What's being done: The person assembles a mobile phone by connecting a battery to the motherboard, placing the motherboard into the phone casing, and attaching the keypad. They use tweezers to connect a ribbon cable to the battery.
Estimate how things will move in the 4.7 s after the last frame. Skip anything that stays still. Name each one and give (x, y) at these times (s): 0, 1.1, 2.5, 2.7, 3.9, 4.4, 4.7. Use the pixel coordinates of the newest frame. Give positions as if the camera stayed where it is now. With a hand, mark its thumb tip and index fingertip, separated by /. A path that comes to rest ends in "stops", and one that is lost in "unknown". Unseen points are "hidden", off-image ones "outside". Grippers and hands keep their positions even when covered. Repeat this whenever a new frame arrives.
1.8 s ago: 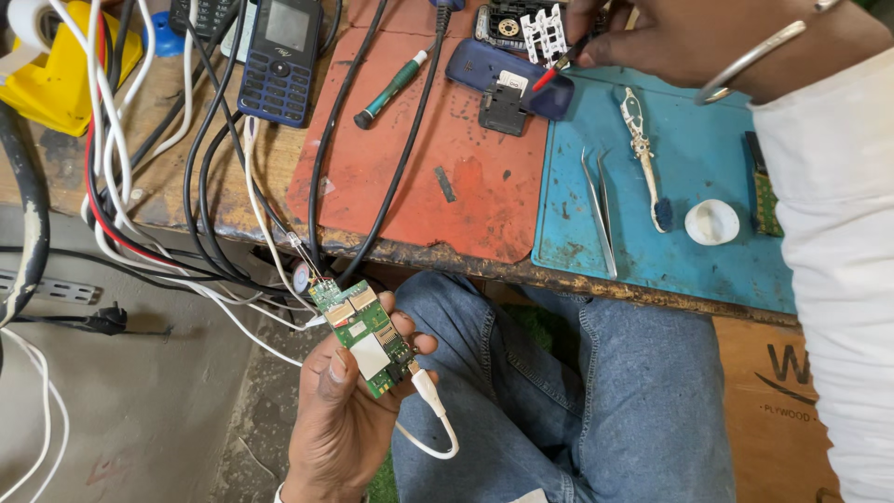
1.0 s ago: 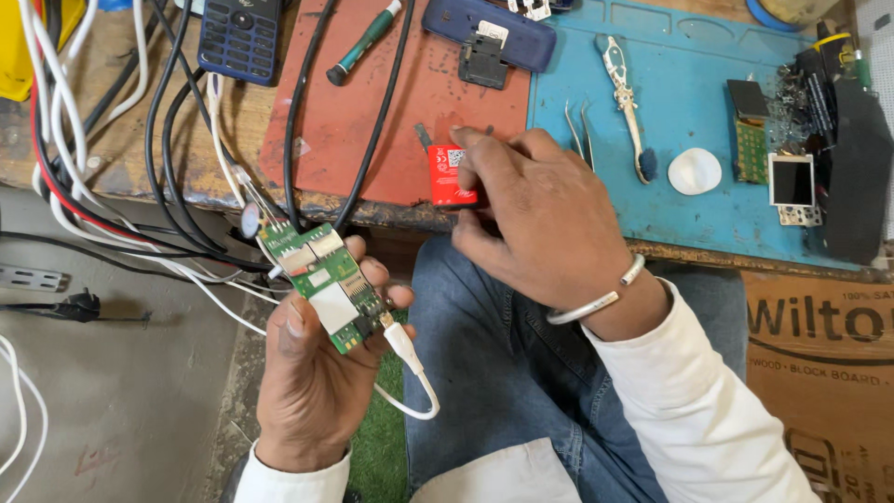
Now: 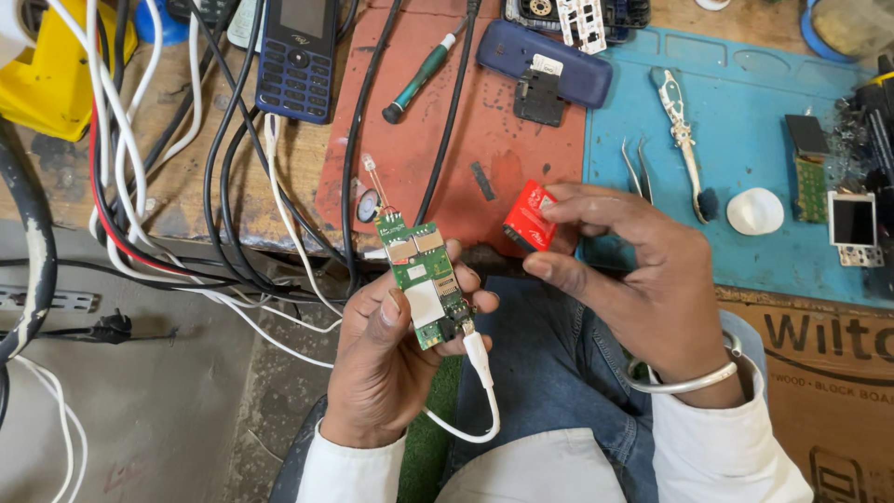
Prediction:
green phone motherboard with screen: (425, 284) (465, 320) (465, 313) (474, 327) (510, 336) (531, 347) (525, 330)
red phone battery: (532, 217) (473, 290) (490, 313) (502, 328) (529, 347) (542, 352) (552, 340)
white charging cable: (476, 356) (509, 394) (508, 402) (516, 417) (521, 430) (515, 445) (507, 425)
left hand: (388, 298)/(453, 249) (434, 304)/(500, 292) (455, 312)/(505, 297) (466, 327)/(511, 318) (502, 356)/(532, 338) (511, 349)/(565, 337) (510, 337)/(539, 327)
right hand: (535, 269)/(554, 211) (470, 373)/(469, 270) (510, 372)/(499, 305) (519, 386)/(525, 322) (523, 392)/(582, 346) (532, 420)/(610, 352) (532, 423)/(590, 326)

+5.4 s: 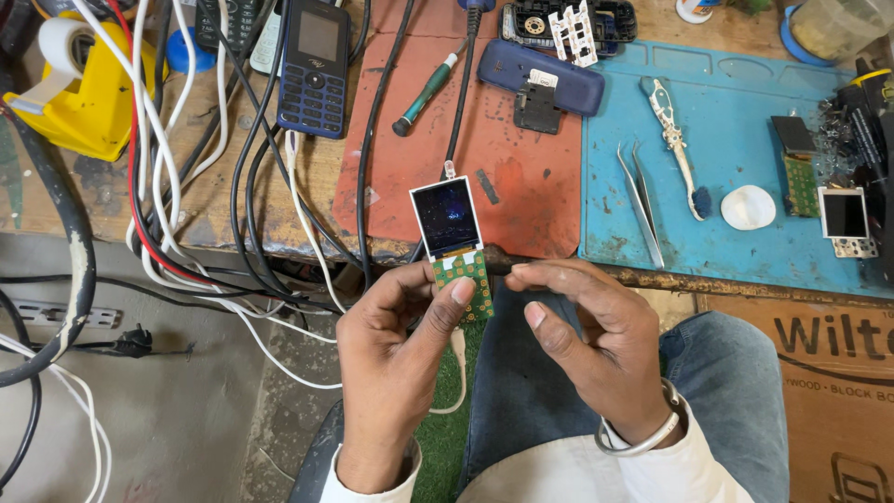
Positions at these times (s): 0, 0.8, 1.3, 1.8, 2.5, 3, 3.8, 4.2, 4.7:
green phone motherboard with screen: (455, 260) (453, 258) (470, 263) (479, 268) (482, 256) (474, 262) (466, 269) (471, 268) (476, 272)
red phone battery: hidden hidden hidden hidden hidden hidden hidden (499, 258) (513, 240)
white charging cable: (458, 345) (457, 342) (472, 350) (486, 353) (486, 349) (481, 355) (473, 357) (472, 350) (480, 352)
left hand: (462, 290)/(456, 270) (461, 288)/(456, 271) (476, 297)/(469, 279) (488, 301)/(476, 293) (385, 273)/(423, 315) (413, 284)/(441, 289) (458, 306)/(451, 274) (462, 301)/(446, 249) (466, 304)/(451, 254)
right hand: (534, 314)/(524, 274) (522, 314)/(515, 284) (506, 301)/(495, 268) (513, 298)/(502, 271) (513, 288)/(506, 262) (507, 296)/(501, 270) (499, 302)/(492, 270) (516, 286)/(495, 272) (542, 237)/(527, 220)

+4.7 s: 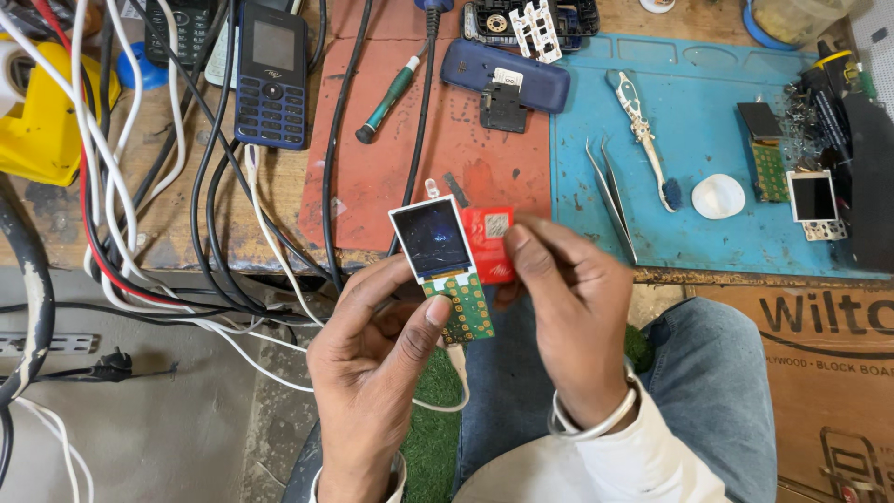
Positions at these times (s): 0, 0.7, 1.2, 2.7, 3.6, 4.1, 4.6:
green phone motherboard with screen: (448, 279) (365, 258) (328, 249) (471, 173) stops
red phone battery: (487, 243) (506, 184) stops
white charging cable: (457, 361) (449, 330) (454, 345) (429, 358) stops
blue itel keypad phone: (271, 80) (271, 80) (271, 80) (252, 90) (255, 189) (253, 190) (237, 206)
cream wire with connector: (251, 161) (251, 161) (251, 161) (268, 218) (326, 332) (325, 330) (351, 310)
left hand: (439, 313)/(422, 262) (380, 292)/(350, 262) (337, 288)/(310, 255) (257, 116)/(218, 73) (315, 220)/(212, 165) (313, 218)/(205, 163) (322, 220)/(58, 149)
right hand: (514, 239)/(501, 223) (427, 337)/(447, 310) (401, 366)/(417, 326) (484, 176)/(510, 155) (494, 183)/(515, 166) (497, 184)/(515, 170) (334, 326)/(358, 283)

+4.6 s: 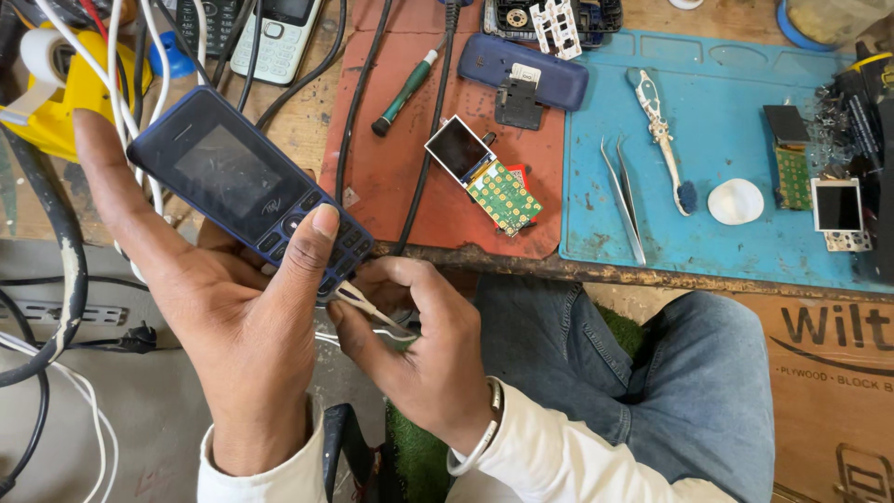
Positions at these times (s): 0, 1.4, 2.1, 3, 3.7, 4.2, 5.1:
blue itel keypad phone: (249, 196) (263, 195) (277, 199) (287, 205) (307, 195) (314, 191) (217, 179)
cream wire with connector: (356, 299) (364, 297) (371, 294) (373, 293) (394, 289) (397, 288) (315, 306)
left hand: (330, 212)/(86, 135) (338, 223)/(141, 144) (344, 210)/(168, 141) (331, 214)/(192, 147) (377, 220)/(192, 150) (383, 223)/(200, 144) (305, 237)/(108, 186)
right hand: (339, 314)/(364, 273) (364, 320)/(380, 285) (376, 316)/(384, 282) (381, 316)/(390, 278) (392, 306)/(406, 276) (399, 303)/(410, 277) (467, 276)/(480, 259)

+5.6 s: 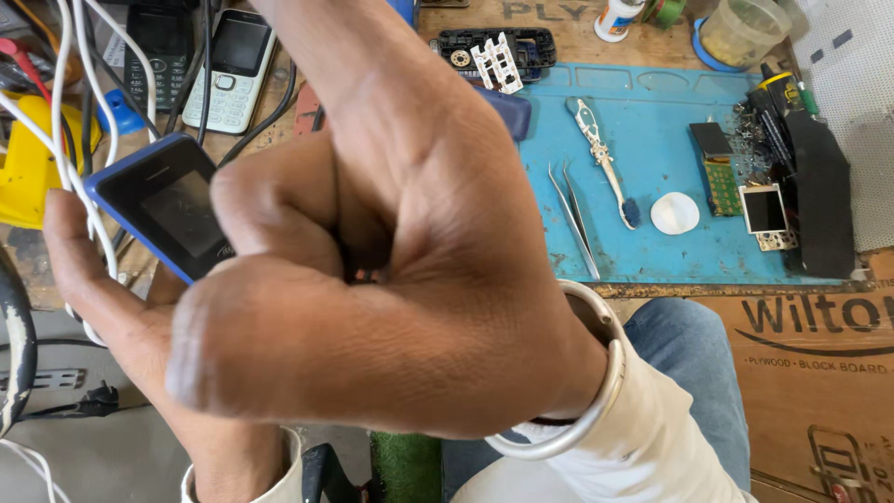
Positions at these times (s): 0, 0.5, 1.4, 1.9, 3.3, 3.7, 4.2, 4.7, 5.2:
white charging cable: (411, 375) (411, 375) (411, 375) (411, 375) (411, 375) (411, 375) (411, 375) (383, 392) (346, 402)
blue itel keypad phone: (175, 210) (181, 232) (106, 266) (95, 239) (229, 43) (229, 36) (237, 60) stops
cream wire with connector: (282, 348) (282, 347) (221, 341) (239, 357) (219, 310) (216, 305) (195, 119) stops
left hand: (257, 251)/(54, 196) (266, 268)/(68, 219) (180, 267)/(149, 251) (192, 259)/(12, 245) (231, 64)/(200, 16) (233, 40)/outside (372, 261)/(343, 234) (500, 368)/(479, 372) (431, 399)/(425, 390)
right hand: (161, 301)/(120, 154) (424, 300)/(415, 295) (421, 307)/(417, 296) (421, 302)/(416, 294) (410, 315)/(412, 299) (411, 312)/(410, 299) (463, 266)/(473, 244) (454, 227)/(475, 187) (457, 223)/(479, 196)

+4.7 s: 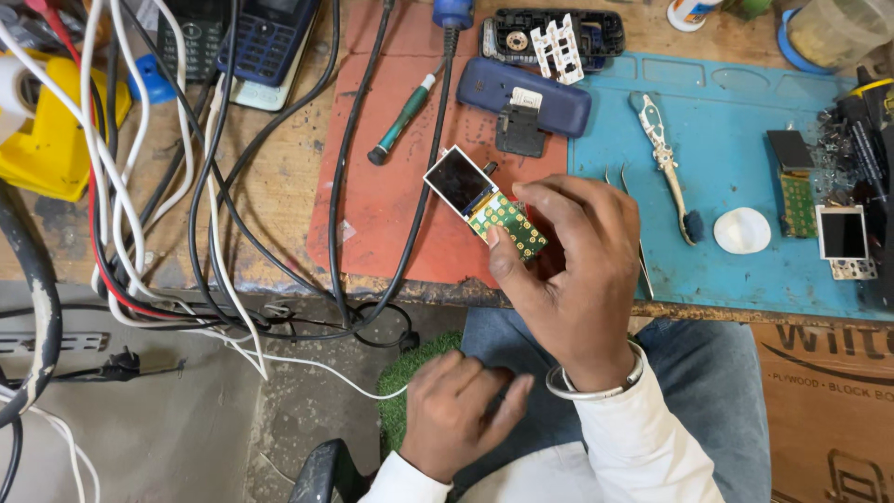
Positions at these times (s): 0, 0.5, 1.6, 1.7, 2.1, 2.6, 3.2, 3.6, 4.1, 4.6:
green phone motherboard with screen: (482, 204) (482, 202) (485, 213) (492, 217) (511, 226) (527, 203) (494, 220) (489, 256) (433, 239) (440, 240)
white charging cable: (400, 391) (356, 388) hidden hidden hidden hidden hidden hidden hidden hidden
white plastic keypad frame: (556, 49) (556, 49) (556, 49) (556, 49) (556, 49) (556, 49) (556, 49) (556, 49) (556, 49) (520, 107)
left hand: (527, 382)/(504, 384) (443, 396)/(437, 385) (420, 392)/(399, 401) (432, 392)/(408, 399) (483, 368)/(466, 363) (365, 268)/(346, 247) (480, 283)/(463, 259) (470, 285)/(488, 286) (413, 252)/(436, 259) (419, 254)/(438, 259)
right hand: (497, 234)/(525, 193) (499, 230)/(527, 202) (486, 250)/(517, 210) (495, 243)/(524, 210) (516, 243)/(534, 221) (539, 223)/(549, 207) (508, 235)/(527, 212) (525, 277)/(525, 242) (599, 24)/outside (544, 89)/(547, 79)

